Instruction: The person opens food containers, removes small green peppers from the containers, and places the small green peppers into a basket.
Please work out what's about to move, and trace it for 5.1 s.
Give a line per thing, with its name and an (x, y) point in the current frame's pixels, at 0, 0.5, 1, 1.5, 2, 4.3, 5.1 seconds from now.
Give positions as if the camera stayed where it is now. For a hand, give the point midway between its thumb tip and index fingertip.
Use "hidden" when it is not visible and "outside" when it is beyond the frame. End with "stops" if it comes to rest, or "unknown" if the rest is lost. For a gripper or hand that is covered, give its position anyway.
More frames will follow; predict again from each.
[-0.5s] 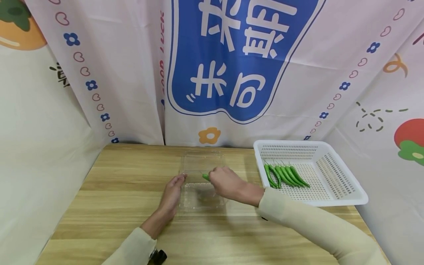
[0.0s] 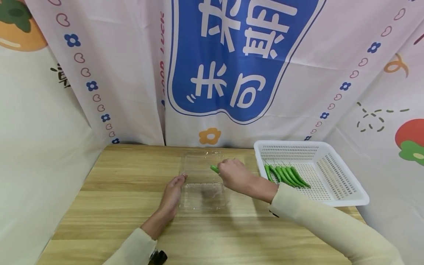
small green pepper: (215, 169) (234, 158) (252, 151) (268, 144) (283, 144) hidden (305, 174)
right hand: (216, 174) (234, 164) (251, 157) (267, 151) (282, 149) unknown

